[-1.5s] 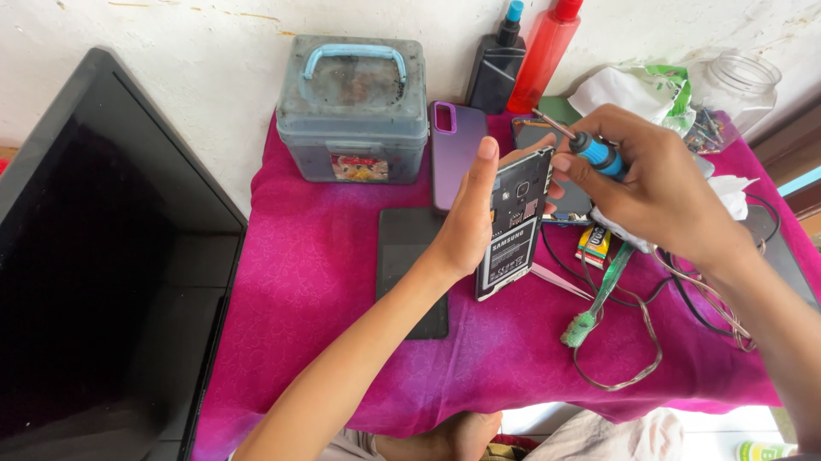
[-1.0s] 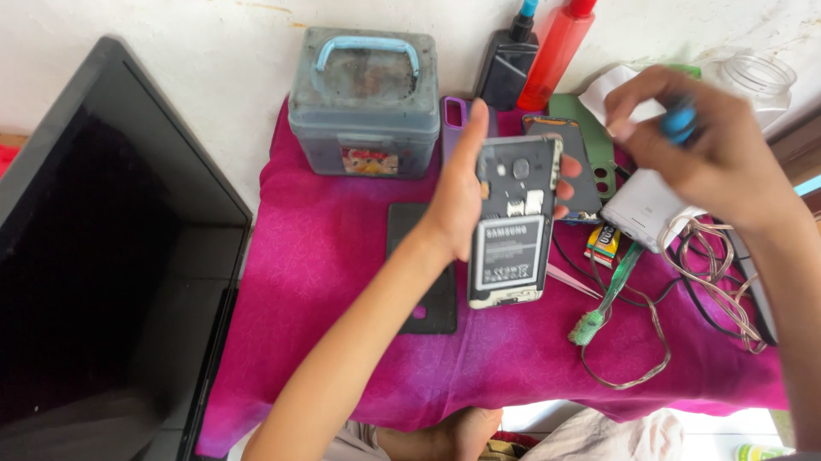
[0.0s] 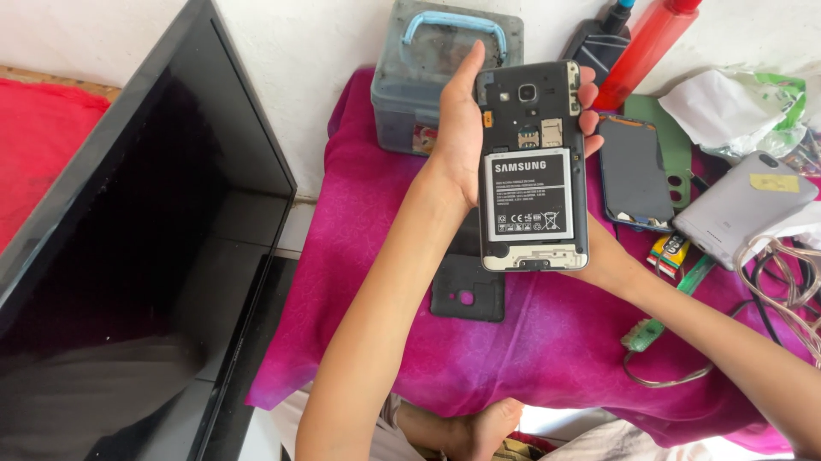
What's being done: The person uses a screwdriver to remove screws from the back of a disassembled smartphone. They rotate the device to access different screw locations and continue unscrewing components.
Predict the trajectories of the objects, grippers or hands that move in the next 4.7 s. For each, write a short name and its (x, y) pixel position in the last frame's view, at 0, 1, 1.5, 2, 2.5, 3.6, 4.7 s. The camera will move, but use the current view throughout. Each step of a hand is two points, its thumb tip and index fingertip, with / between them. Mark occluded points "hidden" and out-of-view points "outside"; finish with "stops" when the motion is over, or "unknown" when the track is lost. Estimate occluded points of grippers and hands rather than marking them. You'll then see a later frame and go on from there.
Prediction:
Samsung smartphone with exposed battery: (531, 166) (596, 187) (606, 182) (606, 178) (606, 181) (637, 179) (628, 185)
blue-handled screwdriver: hidden (710, 169) (652, 230) (647, 230) (648, 231) (684, 269) (670, 252)
left hand: (486, 40)/(592, 76) (574, 132)/(646, 115) (590, 139)/(653, 111) (590, 139)/(653, 112) (590, 143)/(653, 114) (620, 175)/(689, 124) (609, 178)/(673, 114)
right hand: (522, 251)/(514, 196) (689, 183)/(700, 164) (638, 243)/(635, 218) (637, 239)/(629, 215) (639, 237)/(629, 214) (648, 292)/(687, 220) (716, 263)/(695, 214)

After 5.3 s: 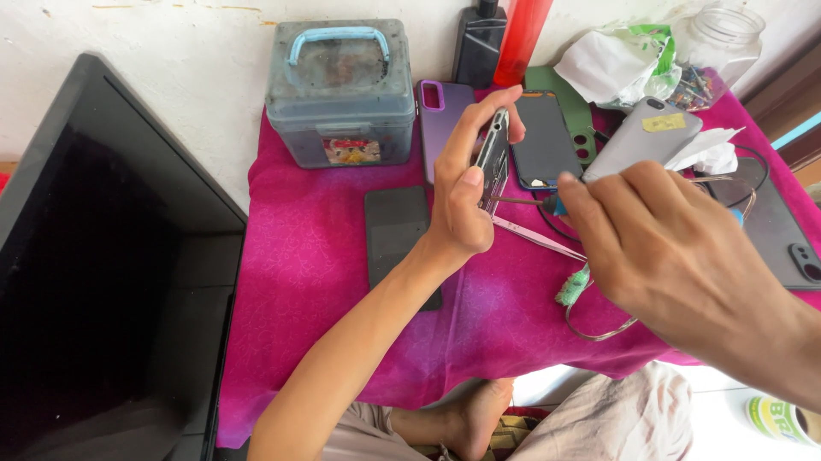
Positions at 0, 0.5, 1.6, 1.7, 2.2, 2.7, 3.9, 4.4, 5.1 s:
blue-handled screwdriver: (558, 205) (557, 216) (559, 201) (552, 211) (554, 213) (576, 212) (579, 208) (574, 207) (567, 220)
left hand: (474, 163)/(518, 97) (470, 164)/(513, 97) (471, 166)/(512, 97) (472, 166)/(513, 97) (469, 164)/(515, 98) (462, 159)/(506, 94) stops
right hand: (601, 196)/(575, 177) (623, 199)/(589, 210) (609, 188)/(568, 158) (601, 190)/(579, 200) (603, 193)/(580, 200) (563, 209)/(541, 178) (590, 190)/(545, 178) (595, 190)/(543, 182) (574, 210)/(543, 203)

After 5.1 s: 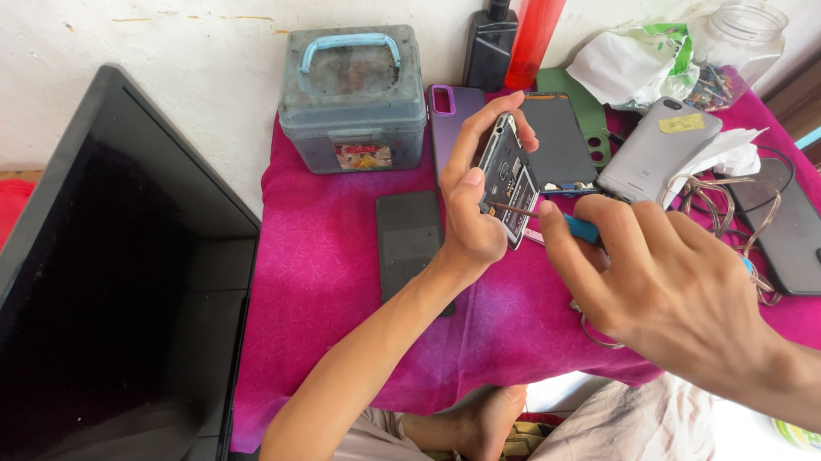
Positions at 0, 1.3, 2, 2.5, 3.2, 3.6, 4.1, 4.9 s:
Samsung smartphone with exposed battery: (509, 179) (462, 149) (456, 158) (461, 170) (464, 178) (465, 163) (544, 132) (532, 187)
blue-handled screwdriver: (584, 229) (588, 273) hidden hidden hidden (587, 189) (659, 121) (641, 117)
left hand: (476, 165)/(521, 104) (402, 113)/(465, 52) (365, 91)/(451, 28) (390, 91)/(482, 47) (394, 97)/(496, 58) (389, 96)/(469, 54) (458, 110)/(538, 104) (556, 241)/(570, 180)
right hand: (591, 218)/(558, 212) (558, 287)/(546, 273) (503, 239)/(502, 218) (479, 198)/(488, 195) (510, 199)/(517, 206) (538, 223)/(532, 197) (628, 122)/(622, 123) (652, 107)/(652, 50)

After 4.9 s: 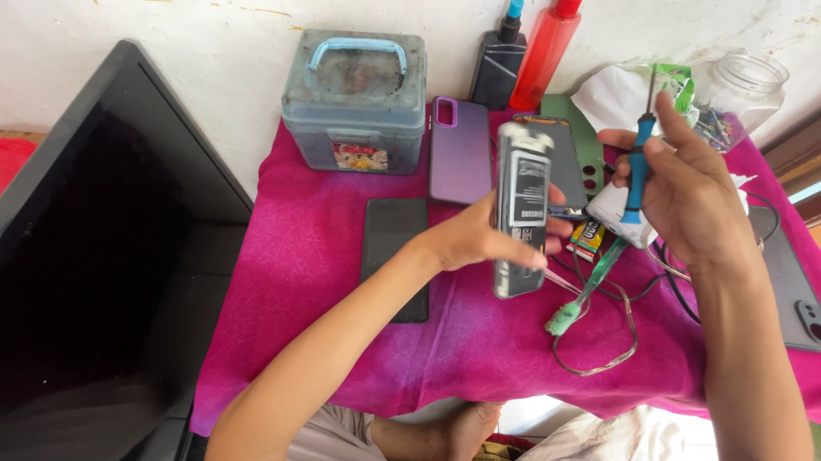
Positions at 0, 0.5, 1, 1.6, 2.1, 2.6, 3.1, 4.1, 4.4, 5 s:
blue-handled screwdriver: (639, 154) (698, 176) (646, 224) (652, 234) (653, 262) (633, 286) (639, 285) (659, 273) (660, 276) (665, 267)
left hand: (540, 265)/(562, 206) (532, 290)/(546, 160) (538, 295)/(556, 174) (540, 296)/(560, 174) (541, 291)/(553, 169) (547, 280)/(549, 169) (541, 287)/(554, 173) (547, 305)/(566, 188) (545, 307)/(563, 188) (547, 313)/(566, 195)
right hand: (649, 145)/(656, 90) (648, 181)/(632, 136) (596, 239)/(575, 232) (599, 245)/(577, 236) (590, 257)/(573, 247) (562, 274)/(558, 261) (587, 282)/(555, 266) (589, 283)/(580, 230) (593, 290)/(590, 244) (590, 293)/(612, 204)

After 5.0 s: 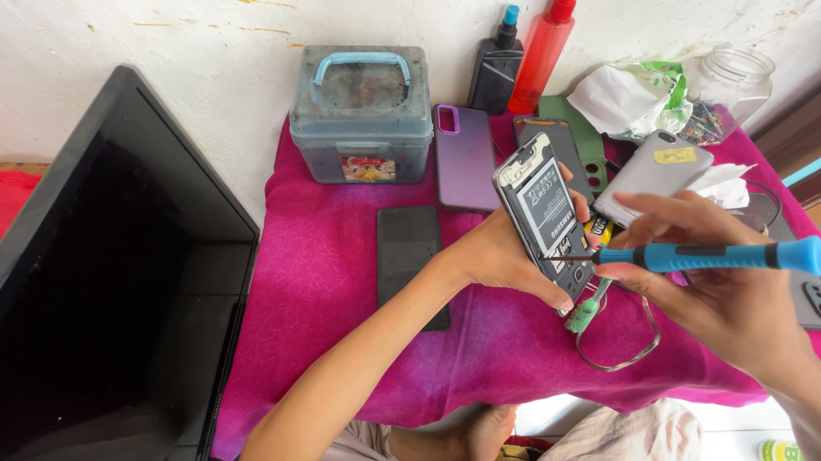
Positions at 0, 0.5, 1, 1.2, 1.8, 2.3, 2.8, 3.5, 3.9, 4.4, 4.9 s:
Samsung smartphone with exposed battery: (544, 219) (546, 222) (547, 221) (546, 223) (547, 223) (546, 223) (543, 224) (548, 230) (545, 229) (531, 194) (520, 183)
blue-handled screwdriver: (680, 257) (678, 285) (679, 267) (680, 289) (686, 281) (683, 281) (677, 287) (681, 300) (679, 304) (669, 233) (632, 266)
left hand: (566, 310)/(574, 193) (564, 314)/(575, 195) (565, 312)/(578, 197) (566, 312)/(577, 195) (566, 314)/(579, 195) (564, 310)/(574, 193) (564, 313)/(576, 194) (563, 316)/(580, 200) (562, 317)/(578, 200) (570, 268)/(552, 168) (571, 251)/(538, 157)
right hand: (608, 287)/(623, 200) (634, 286)/(630, 295) (616, 296)/(624, 260) (621, 309)/(618, 273) (627, 305)/(619, 214) (623, 321)/(646, 288) (645, 318)/(626, 274) (626, 326)/(622, 248) (646, 326)/(624, 306) (680, 237)/(646, 205) (625, 286)/(593, 230)

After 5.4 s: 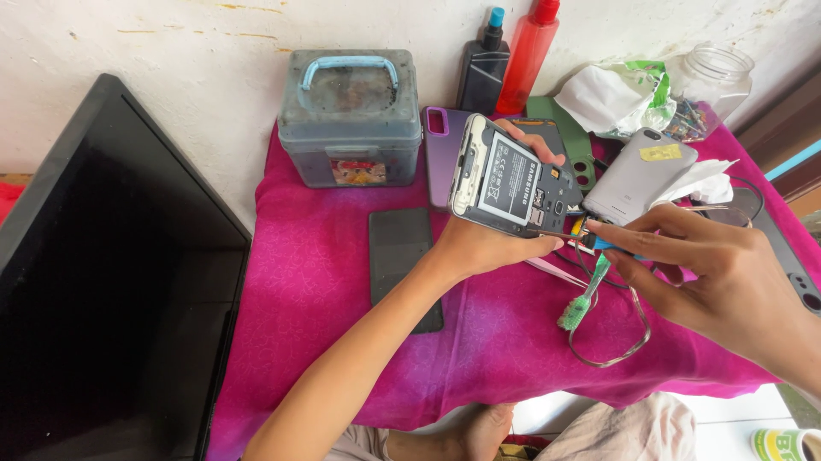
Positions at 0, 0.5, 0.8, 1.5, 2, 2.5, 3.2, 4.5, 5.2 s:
Samsung smartphone with exposed battery: (512, 179) (512, 181) (512, 182) (513, 184) (511, 185) (511, 185) (514, 187) (511, 193) (514, 201)
blue-handled screwdriver: (611, 247) (609, 246) (610, 248) (610, 249) (613, 249) (614, 247) (615, 250) (589, 244) (591, 248)
left hand: (567, 240)/(528, 151) (564, 242)/(528, 154) (565, 242)/(529, 156) (565, 243)/(532, 156) (567, 242)/(532, 155) (572, 243)/(531, 154) (573, 243)/(533, 155) (552, 230)/(528, 160) (554, 234)/(526, 168)
right hand: (620, 264)/(593, 232) (618, 263)/(592, 231) (617, 265)/(591, 233) (617, 269)/(593, 238) (620, 265)/(596, 237) (627, 262)/(596, 227) (624, 267)/(593, 232) (641, 226)/(604, 221) (638, 238)/(631, 236)

